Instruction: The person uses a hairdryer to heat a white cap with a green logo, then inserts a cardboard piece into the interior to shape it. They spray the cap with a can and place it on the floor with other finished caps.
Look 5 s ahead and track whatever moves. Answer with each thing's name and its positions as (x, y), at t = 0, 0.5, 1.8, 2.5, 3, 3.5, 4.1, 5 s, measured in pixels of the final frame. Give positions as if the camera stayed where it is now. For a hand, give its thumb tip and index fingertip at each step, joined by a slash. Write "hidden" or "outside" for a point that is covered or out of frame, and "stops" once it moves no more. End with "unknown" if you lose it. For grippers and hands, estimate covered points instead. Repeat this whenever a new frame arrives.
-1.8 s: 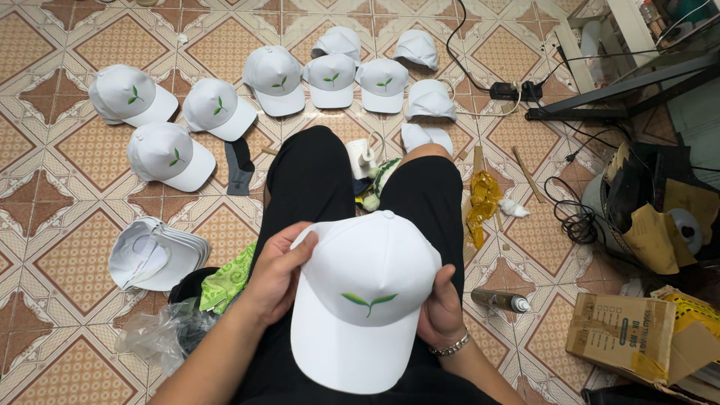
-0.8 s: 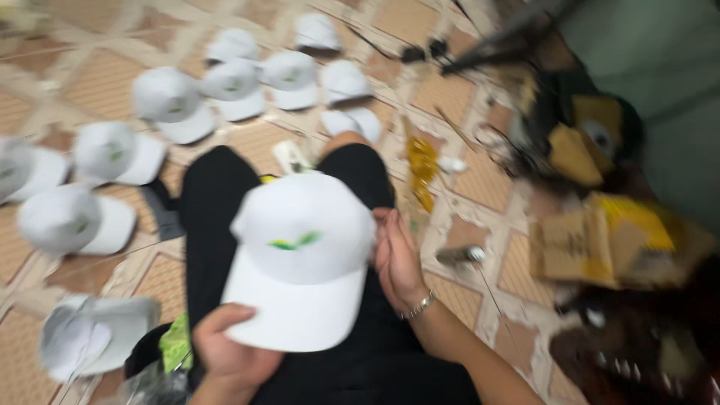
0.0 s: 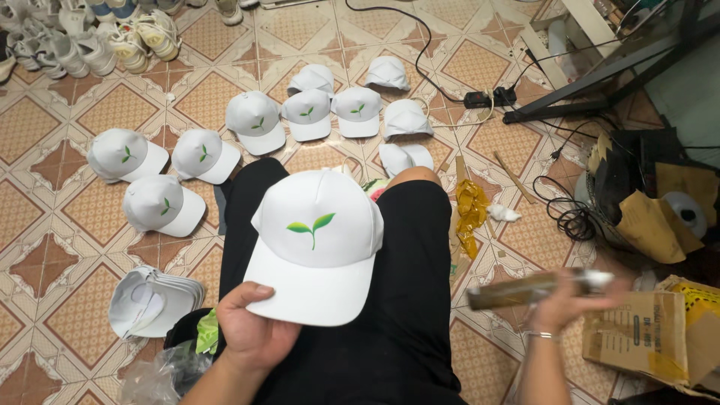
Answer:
white cap with green sprout logo: (313, 245) (308, 242) (318, 248) (312, 245) (314, 250) (257, 235) (290, 209) (309, 194)
gold spray can: (538, 289) (541, 266) (437, 236) (370, 283) (453, 207) (594, 291) (487, 301) (504, 286)
left hand: (265, 292)/(296, 247) (278, 293)/(301, 247) (276, 299)/(307, 252) (310, 293)/(321, 259) (311, 293)/(305, 252) (220, 273)/(238, 235) (262, 238)/(271, 209) (276, 227)/(295, 198)
right hand: (567, 268)/(632, 285) (590, 235)/(612, 222) (400, 261)/(415, 222) (373, 273)/(371, 233) (435, 221)/(457, 181) (610, 297)/(639, 321) (512, 268)/(554, 265) (499, 274)/(539, 282)

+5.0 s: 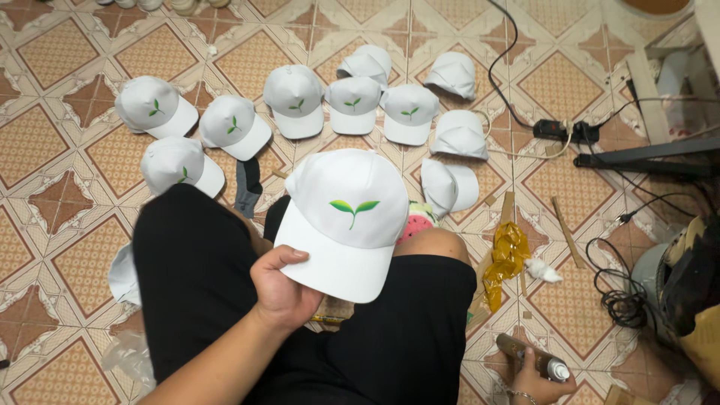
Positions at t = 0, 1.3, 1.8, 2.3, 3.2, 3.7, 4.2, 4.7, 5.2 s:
white cap with green sprout logo: (344, 220) (318, 383) (312, 385) (313, 381) (327, 307) (437, 203) (444, 107) (339, 77) outside
gold spray can: (532, 357) (526, 383) (526, 383) (526, 383) (526, 383) hidden hidden hidden hidden
left hand: (297, 255)/(328, 217) (273, 291)/(295, 295) (235, 289)/(259, 316) (239, 298)/(313, 307) (273, 299)/(322, 277) (287, 226)/(280, 188) (219, 213)/(206, 221) (216, 201)/(200, 186) (275, 78)/(269, 74)
right hand: (531, 341)/(576, 368) (436, 319)/(415, 332) (436, 318)/(403, 317) (427, 321)/(365, 301) (398, 310)/(356, 290) (498, 248)/(470, 226) (517, 192)/(495, 173) (424, 143)/(410, 142) (427, 45)/(425, 39)

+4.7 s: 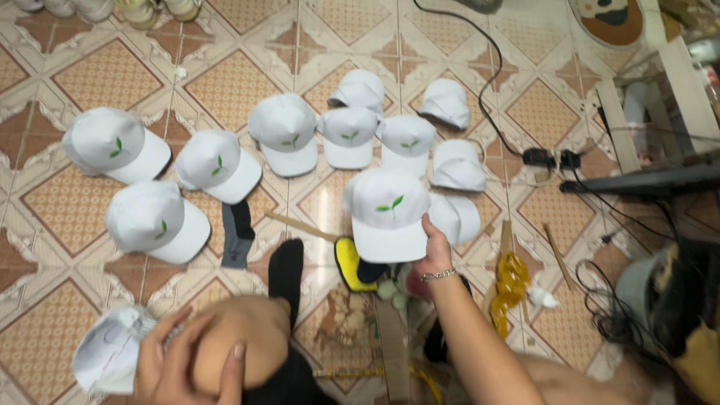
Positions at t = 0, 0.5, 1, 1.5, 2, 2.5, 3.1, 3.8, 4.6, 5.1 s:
white cap with green sprout logo: (387, 214) (410, 78) (410, 70) (422, 100) stops
plain white cap: (110, 351) (110, 351) (110, 351) (110, 351) (214, 254) (133, 361) outside outside outside outside
watermelon plush toy: (412, 281) (412, 281) (412, 281) (412, 281) (412, 281) (412, 281) (439, 353) outside outside outside
left hand: (234, 344)/(213, 328) (269, 152)/(261, 146) (271, 95)/(267, 93) (232, 157)/(234, 159) (254, 249)/(239, 244) (149, 360)/(139, 347) outside outside outside outside
right hand: (428, 212)/(411, 207) (419, 100)/(415, 92) (413, 80)/(416, 76) (444, 74)/(451, 69) (559, 318)/(561, 305) (447, 364)/(452, 346) (444, 363)/(451, 328) outside outside outside

